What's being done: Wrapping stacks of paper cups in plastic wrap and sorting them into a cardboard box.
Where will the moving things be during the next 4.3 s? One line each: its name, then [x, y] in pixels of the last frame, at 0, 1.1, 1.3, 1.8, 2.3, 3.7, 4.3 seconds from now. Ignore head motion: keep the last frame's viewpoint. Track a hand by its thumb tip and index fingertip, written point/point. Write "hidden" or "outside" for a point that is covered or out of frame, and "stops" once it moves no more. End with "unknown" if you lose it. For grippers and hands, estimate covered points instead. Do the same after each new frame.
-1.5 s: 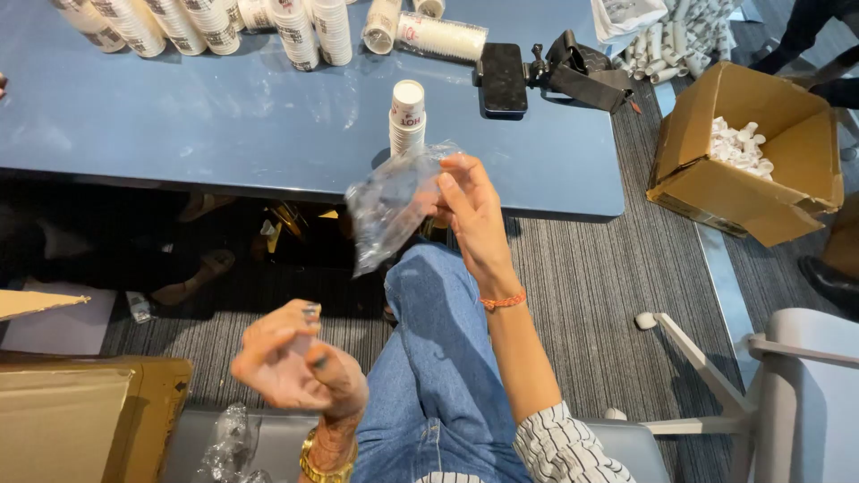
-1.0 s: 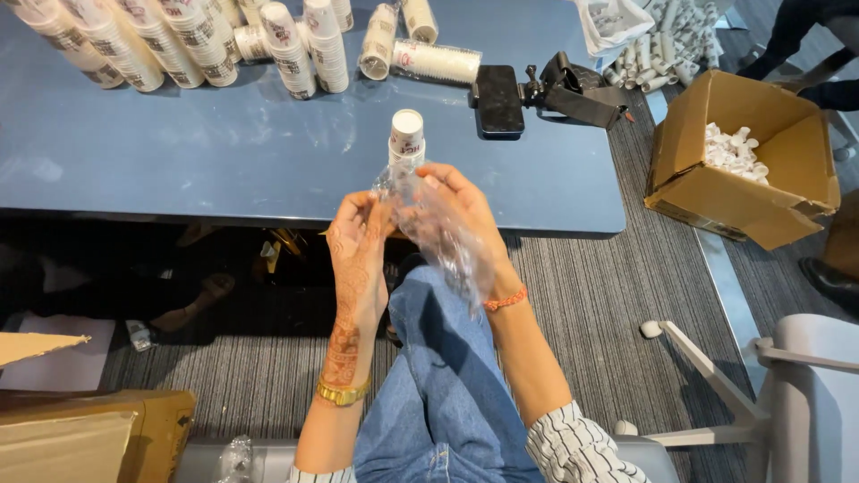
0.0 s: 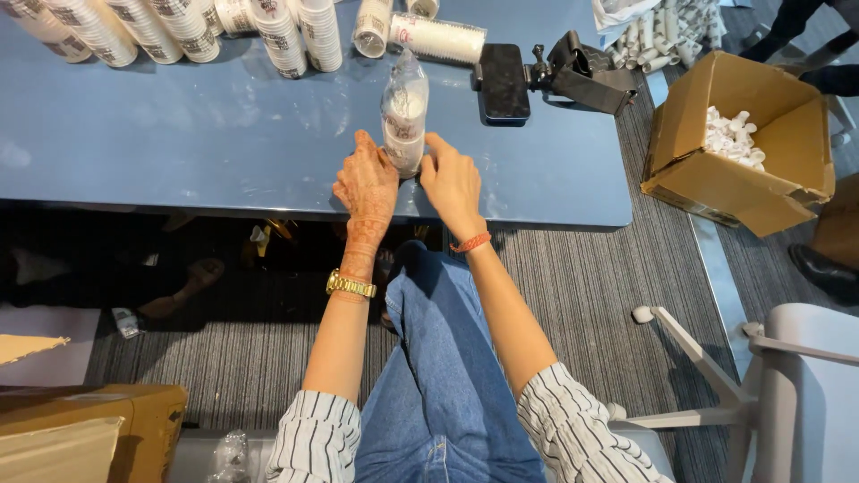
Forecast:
clear plastic sleeve: [404, 113] [414, 102] [419, 101] [417, 113] [389, 85] [411, 114] [416, 107]
tall stack of paper cups: [404, 131] [411, 110] [419, 109] [417, 118] [394, 88] [413, 114] [417, 107]
left hand: [382, 151]/[369, 148] [428, 138]/[396, 113] [426, 158]/[402, 119] [432, 165]/[397, 109] [393, 131]/[376, 95] [425, 151]/[419, 120] [400, 142]/[397, 118]
right hand: [427, 153]/[418, 137] [448, 128]/[449, 115] [409, 133]/[425, 101] [403, 158]/[421, 127] [396, 186]/[424, 111] [433, 148]/[438, 120] [416, 155]/[422, 150]

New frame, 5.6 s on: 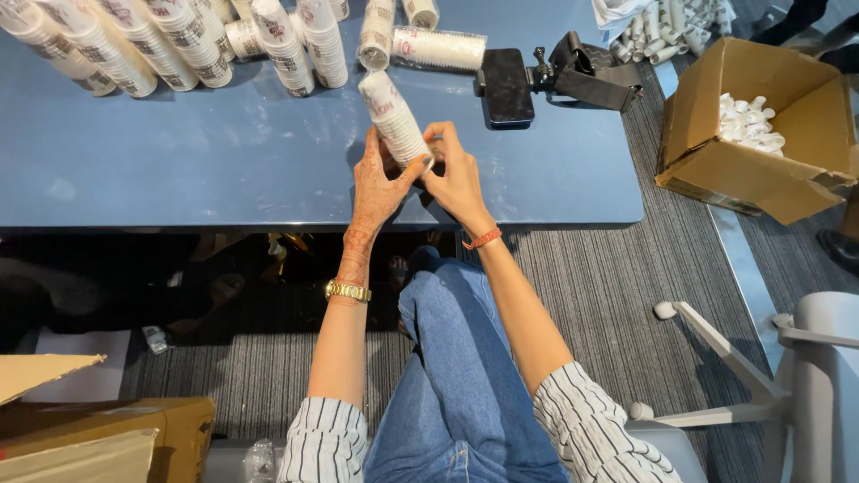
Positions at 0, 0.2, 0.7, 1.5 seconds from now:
clear plastic sleeve: [396, 121] [382, 105] [349, 57] [345, 43]
tall stack of paper cups: [396, 121] [382, 105] [349, 57] [345, 43]
left hand: [424, 159]/[393, 125] [397, 138]/[361, 99] [362, 103]/[336, 90] [383, 128]/[371, 109]
right hand: [423, 163]/[430, 140] [408, 168]/[416, 131] [412, 163]/[421, 136] [413, 156]/[405, 154]

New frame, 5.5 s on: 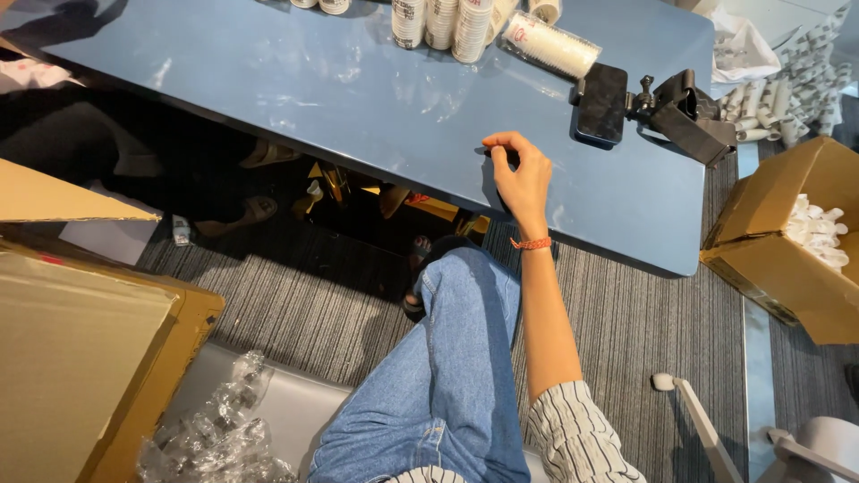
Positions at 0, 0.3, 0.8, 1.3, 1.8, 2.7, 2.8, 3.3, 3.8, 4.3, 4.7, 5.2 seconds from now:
white printed paper cup: hidden hidden hidden hidden [570, 101] [574, 117] [578, 120] [604, 120] stops
white printed paper cup: hidden hidden hidden hidden hidden [575, 116] [568, 115] [529, 144] [529, 144] [529, 144] hidden hidden
white printed paper cup: hidden hidden hidden hidden hidden [559, 68] [559, 68] [559, 68] [548, 75] [592, 111] [524, 135] [526, 131]
right hand: [499, 146]/[489, 141] [499, 146]/[490, 141] [498, 148]/[489, 141] [501, 161]/[493, 154] [509, 130]/[520, 100] [537, 123]/[572, 105] [536, 122]/[572, 105] [523, 142]/[547, 99] [526, 105]/[540, 64] [561, 113]/[577, 101] [484, 148]/[505, 123] [488, 140]/[511, 125]

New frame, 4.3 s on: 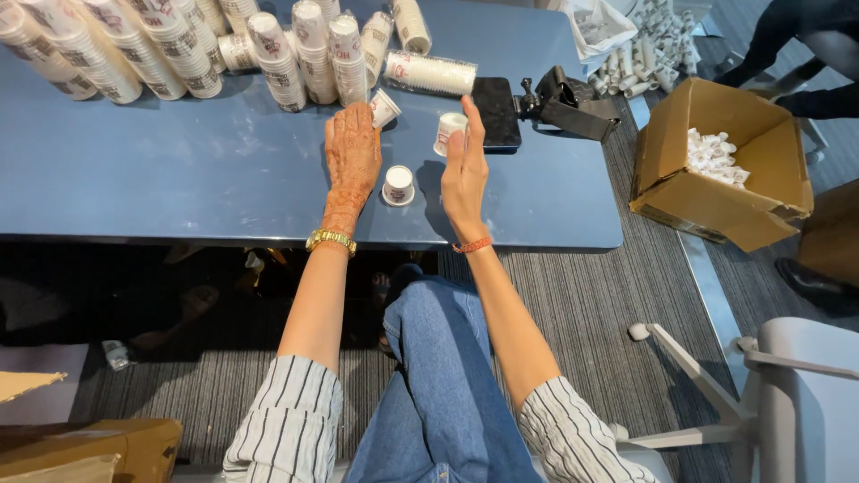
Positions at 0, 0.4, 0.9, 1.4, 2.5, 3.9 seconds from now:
white printed paper cup: [450, 134] [397, 172] [399, 167] [404, 165] [404, 165] hidden
white printed paper cup: [383, 109] [387, 101] [387, 101] [397, 102] [411, 129] [401, 144]
white printed paper cup: hidden hidden hidden hidden [376, 130] [400, 139]
left hand: [377, 129]/[369, 111] [373, 128]/[365, 103] [374, 135]/[371, 106] [380, 130]/[374, 104] [376, 133]/[363, 111] [401, 170]/[370, 120]
right hand: [439, 132]/[452, 116] [382, 183]/[393, 154] [384, 174]/[402, 153] [403, 111]/[417, 91] [416, 132]/[434, 92] [392, 157]/[403, 131]

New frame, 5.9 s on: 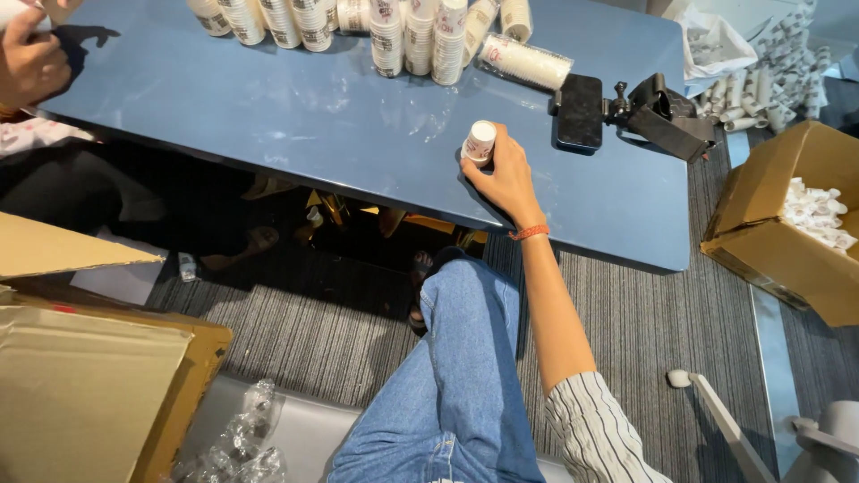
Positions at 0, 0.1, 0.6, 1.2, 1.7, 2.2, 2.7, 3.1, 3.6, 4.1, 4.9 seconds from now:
white printed paper cup: hidden hidden [448, 99] [475, 116] [484, 103] [491, 100] [511, 113] [528, 110] [479, 133] [463, 139] [459, 144]
short stack of paper cups: hidden [31, 197] [423, 114] [438, 122] [439, 111] [454, 116] [445, 110] [456, 117] [451, 118] [437, 115] [437, 105]
left hand: [53, 227]/[7, 205] [81, 214]/[33, 192] [399, 90]/[430, 91] [423, 94]/[455, 97] [413, 91]/[451, 103] [440, 104]/[444, 104] [433, 102]/[435, 93] [447, 106]/[445, 99] [447, 111]/[437, 107] [442, 103]/[423, 98] [437, 114]/[429, 88]
right hand: [463, 162]/[483, 129] [462, 160]/[482, 126] [506, 113]/[494, 106] [484, 116]/[481, 94] [489, 106]/[472, 106] [512, 95]/[481, 93] [489, 116]/[519, 99] [511, 107]/[532, 94] [472, 130]/[489, 117] [453, 143]/[471, 126] [445, 157]/[465, 102]

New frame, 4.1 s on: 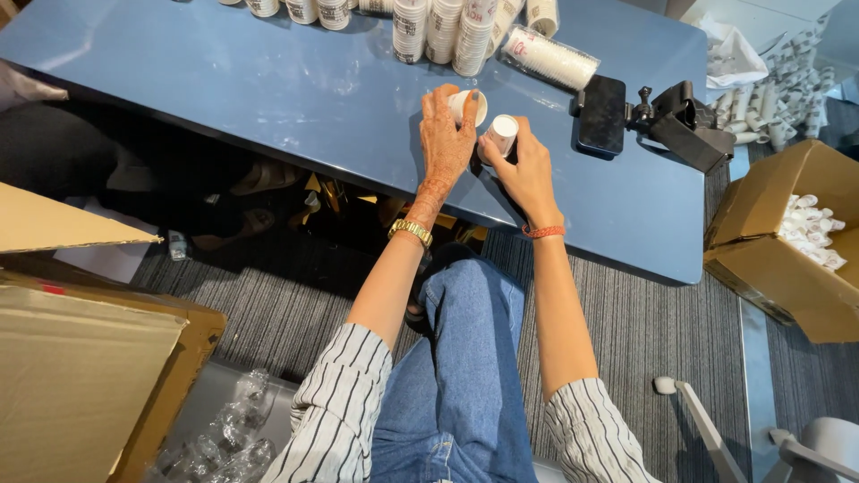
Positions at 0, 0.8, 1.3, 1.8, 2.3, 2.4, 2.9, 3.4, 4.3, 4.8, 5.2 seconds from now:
short stack of paper cups: [468, 109] [469, 98] [477, 96] [483, 101] [489, 108] [491, 110] [526, 111] [547, 114] [546, 131] stops
right hand: [483, 139]/[503, 123] [474, 153]/[501, 98] [482, 140]/[518, 91] [485, 139]/[506, 101] [480, 145]/[505, 100] [479, 145]/[505, 100] [529, 122]/[542, 98] [548, 126]/[566, 112] [540, 124]/[558, 125] [546, 122]/[555, 118] [534, 125]/[557, 110]

